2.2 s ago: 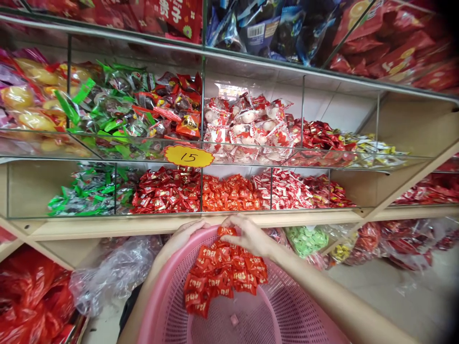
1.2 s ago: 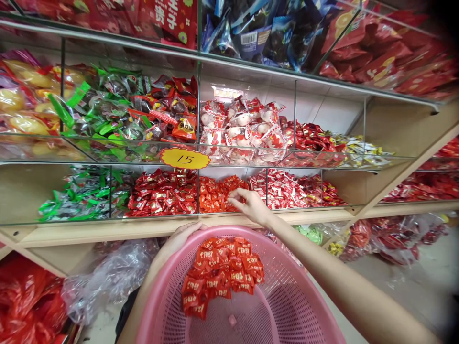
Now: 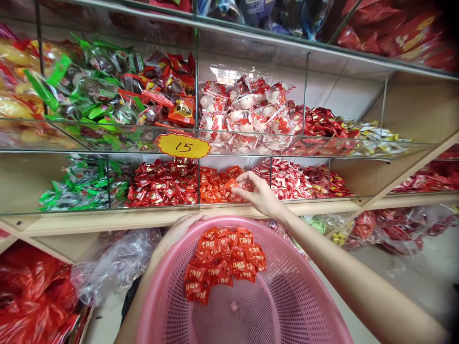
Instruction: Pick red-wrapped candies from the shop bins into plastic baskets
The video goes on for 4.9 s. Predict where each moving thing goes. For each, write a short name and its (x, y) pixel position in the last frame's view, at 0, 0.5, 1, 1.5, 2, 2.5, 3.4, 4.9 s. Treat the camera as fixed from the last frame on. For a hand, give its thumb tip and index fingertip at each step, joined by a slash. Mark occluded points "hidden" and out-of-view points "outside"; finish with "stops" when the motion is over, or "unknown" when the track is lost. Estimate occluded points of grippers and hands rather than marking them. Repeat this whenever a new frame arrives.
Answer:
pink plastic basket: (238, 286) (237, 284) (236, 283) (236, 286) (236, 286) (238, 284) hidden (240, 297)
red-wrapped candy: (232, 185) (236, 213) (232, 223) (217, 229) (211, 231) (222, 234) (222, 234) hidden
red-wrapped candy: hidden hidden hidden hidden hidden hidden (224, 204) (221, 231)
right hand: (233, 192)/(237, 185) (243, 216)/(241, 209) (227, 227)/(229, 224) (216, 232)/(211, 228) (215, 231)/(216, 234) (247, 190)/(243, 190) (229, 206)/(232, 205) (219, 238)/(218, 230)

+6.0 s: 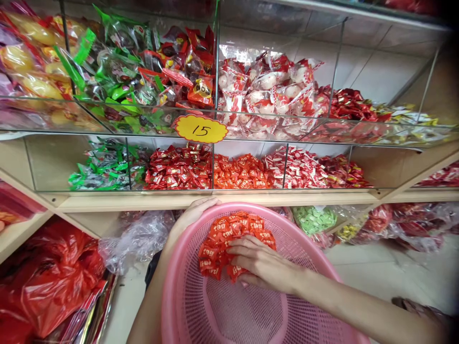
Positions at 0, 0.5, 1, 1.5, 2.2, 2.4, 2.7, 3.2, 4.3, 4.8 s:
pink plastic basket: (251, 275) (252, 274) (250, 270) (251, 264) (252, 266) (252, 265) (252, 265) (252, 268) hidden hidden
red-wrapped candy: (234, 270) (228, 271) (225, 265) (235, 264) (235, 264) (235, 264) (235, 264) (235, 264) hidden hidden
red-wrapped candy: hidden hidden hidden hidden hidden hidden hidden (248, 171) (235, 261) (230, 261)
right hand: (239, 280)/(231, 270) (232, 279)/(234, 273) (230, 272)/(232, 269) (259, 177)/(257, 179) (260, 185)/(257, 180) (261, 185)/(257, 180) (258, 185)/(257, 178) (252, 174)/(255, 171) (229, 270)/(228, 265) (233, 271)/(229, 268)

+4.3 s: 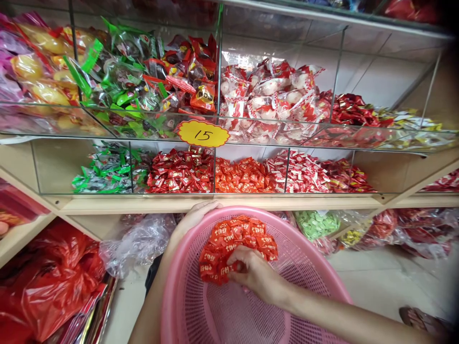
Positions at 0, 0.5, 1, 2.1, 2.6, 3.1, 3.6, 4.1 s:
red-wrapped candy: hidden hidden hidden hidden (266, 176) (253, 269) (248, 268) (249, 269)
right hand: (230, 275)/(229, 270) (234, 277)/(230, 274) (228, 244)/(230, 236) (250, 187)/(243, 185) (259, 184)/(258, 178) (261, 274)/(257, 271) (254, 274)/(254, 270) (242, 223)/(250, 225)

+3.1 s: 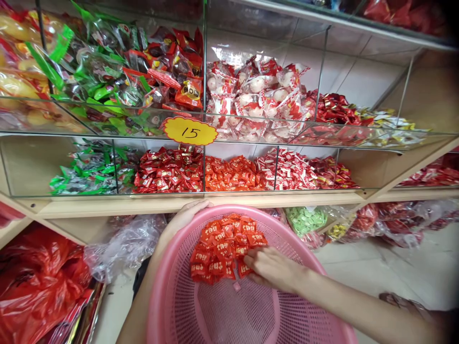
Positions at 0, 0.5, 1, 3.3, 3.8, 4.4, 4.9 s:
red-wrapped candy: hidden hidden hidden (266, 285) (262, 279) (264, 283) (243, 253)
right hand: (251, 271)/(248, 269) (244, 272)/(244, 268) (232, 222)/(240, 224) (243, 261)/(245, 257) (267, 287)/(270, 286) (266, 291)/(261, 281) (243, 266)/(244, 259)

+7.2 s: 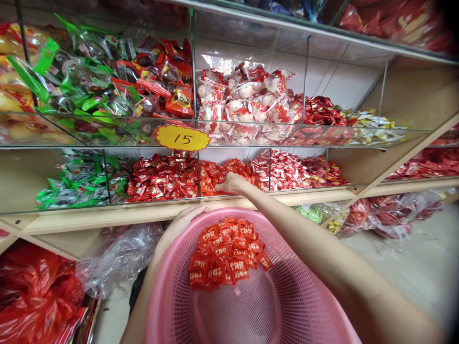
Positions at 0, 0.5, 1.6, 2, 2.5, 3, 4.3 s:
red-wrapped candy: hidden (229, 211) (239, 253) stops
right hand: (215, 191)/(224, 184) (235, 216)/(237, 211) (244, 259)/(245, 251) (240, 257)/(242, 243) (210, 189)/(208, 187) (210, 197)/(207, 191) (272, 234)/(269, 229)

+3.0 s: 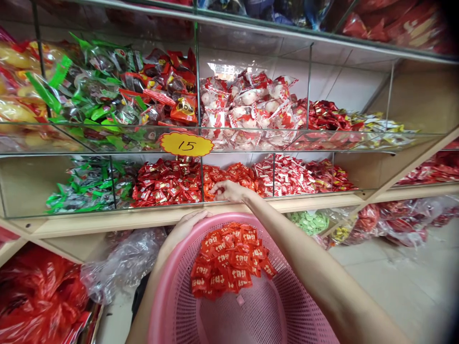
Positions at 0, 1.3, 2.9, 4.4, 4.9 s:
red-wrapped candy: hidden (272, 235) (284, 281) (275, 272) (271, 268)
right hand: (214, 202)/(211, 196) (278, 242)/(274, 236) (293, 287)/(288, 287) (285, 273)/(275, 274) (278, 273)/(270, 264)

